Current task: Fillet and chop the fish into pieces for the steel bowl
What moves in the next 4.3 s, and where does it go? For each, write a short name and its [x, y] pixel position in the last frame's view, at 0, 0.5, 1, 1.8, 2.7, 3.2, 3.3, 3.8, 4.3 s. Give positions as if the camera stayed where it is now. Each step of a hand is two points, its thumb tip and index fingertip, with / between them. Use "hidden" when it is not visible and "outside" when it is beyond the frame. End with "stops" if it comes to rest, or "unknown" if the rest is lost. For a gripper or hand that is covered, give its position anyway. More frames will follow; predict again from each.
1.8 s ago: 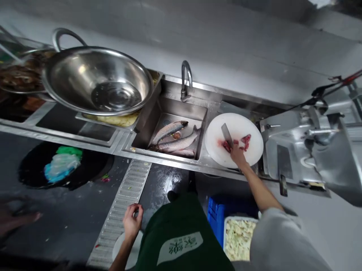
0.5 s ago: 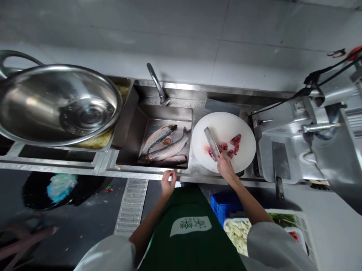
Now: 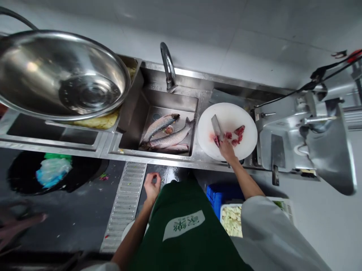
steel cleaver: [218, 129] [219, 128] [227, 122] [235, 129] [239, 122] [238, 121] [236, 123] [241, 123] [239, 118]
chopped red fish pieces: [230, 138] [230, 138] [225, 141] [226, 142] [223, 142] stops
left hand: [159, 176]/[161, 176] [219, 143]/[221, 143] [215, 145]/[217, 145] [222, 146]/[223, 144] [210, 134]/[211, 135] [208, 133]/[209, 134] [213, 130]/[215, 131] [225, 136]/[227, 137] [225, 134]/[227, 134]
right hand: [221, 143]/[222, 139] [223, 144]/[223, 141] [228, 133]/[227, 134] [236, 143]/[236, 141] [236, 137]/[237, 134] [236, 133]/[237, 132] [232, 136]/[232, 135] [239, 134]/[239, 134] [236, 129]/[235, 129]

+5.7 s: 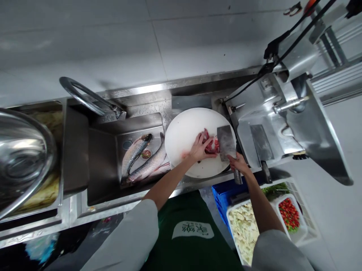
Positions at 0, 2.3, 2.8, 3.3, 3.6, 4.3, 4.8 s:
steel cleaver: [226, 143] [196, 172] [195, 171] [197, 178] [202, 176] [225, 156] [236, 151]
chopped red fish pieces: [211, 145] [20, 165] stops
headless fish: [158, 171] [158, 171] [158, 171] [157, 170] [158, 172] [141, 159] [191, 149]
whole silver fish: [149, 165] [154, 159] [146, 157] [143, 160] stops
left hand: [215, 157]/[212, 138] [150, 172]/[147, 161] [143, 162]/[144, 158] [162, 173]/[166, 165] [162, 173]/[167, 171] [141, 164]/[139, 164] [184, 145]/[181, 146]
right hand: [225, 156]/[231, 156] [186, 188]/[196, 195] [186, 186]/[193, 193] [187, 197]/[196, 206] [194, 192]/[201, 201] [227, 174]/[231, 177] [238, 168]/[238, 170]

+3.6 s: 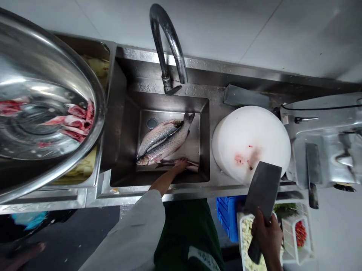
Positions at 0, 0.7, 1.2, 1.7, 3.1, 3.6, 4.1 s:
steel cleaver: [264, 190] [281, 172] [292, 170] [305, 163] [285, 167] [281, 174] [280, 178]
headless fish: [180, 164] [189, 151] [246, 154] [250, 164] [243, 157] [244, 156] [232, 159]
left hand: [185, 166]/[190, 166] [192, 158]/[187, 156] [247, 150]/[239, 149] [241, 160]/[233, 152] [228, 164]/[232, 158] [241, 156]/[238, 162] [252, 160]/[247, 157]
right hand: [255, 207]/[259, 218] [281, 192]/[284, 196] [290, 188]/[288, 190] [301, 183]/[295, 182] [285, 182]/[281, 183] [278, 187]/[276, 189] [277, 192]/[270, 191]

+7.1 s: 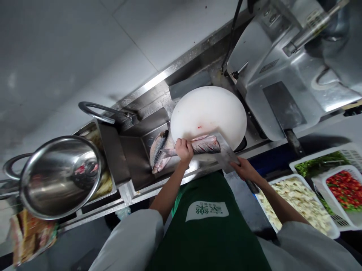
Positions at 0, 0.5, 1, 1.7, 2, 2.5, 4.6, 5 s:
steel cleaver: [225, 153] [225, 144] [220, 145] [214, 150] [211, 146] [211, 151] [197, 140] [195, 138]
headless fish: [195, 146] [211, 139] [210, 145] [210, 144] [209, 140] stops
left hand: [187, 141]/[189, 143] [204, 132]/[198, 122] [197, 134]/[192, 125] [196, 133]/[192, 124] [194, 133]/[191, 123] [195, 132]/[191, 122] [209, 144]/[211, 131] [208, 142]/[215, 131]
right hand: [228, 162]/[235, 165] [231, 157]/[237, 162] [220, 154]/[222, 153] [213, 157]/[218, 162] [212, 154]/[217, 159] [209, 156]/[217, 160] [197, 156]/[199, 160] [195, 153]/[195, 158]

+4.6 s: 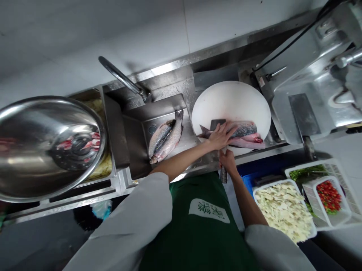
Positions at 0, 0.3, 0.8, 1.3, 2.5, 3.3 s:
steel cleaver: [218, 133] [217, 131] [216, 139] [215, 127] [224, 118] [278, 133]
pink fish fillet: hidden hidden [220, 125] [187, 131] [164, 137] [218, 105]
left hand: [234, 139]/[236, 126] [232, 137]/[240, 128] [211, 126]/[216, 113] [185, 129]/[188, 127] [167, 141]/[164, 143] [211, 124]/[211, 111]
right hand: [216, 149]/[216, 154] [214, 147]/[213, 152] [215, 149]/[215, 153] [213, 144]/[212, 145] [219, 136]/[220, 137] [264, 147]/[263, 152]

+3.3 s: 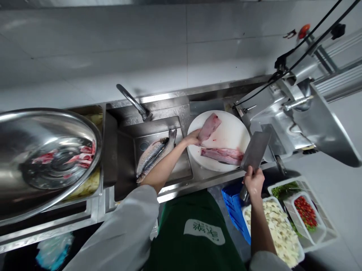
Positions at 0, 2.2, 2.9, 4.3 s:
steel cleaver: [256, 151] [249, 134] [278, 170] [243, 148]
headless fish: [223, 155] [223, 155] [225, 142] [216, 155]
left hand: [204, 143]/[204, 132] [156, 176]/[156, 175] [234, 144]/[232, 133] [237, 154]/[236, 154]
right hand: [247, 162]/[246, 167] [241, 147]/[245, 152] [274, 182]/[273, 188] [242, 155]/[243, 159]

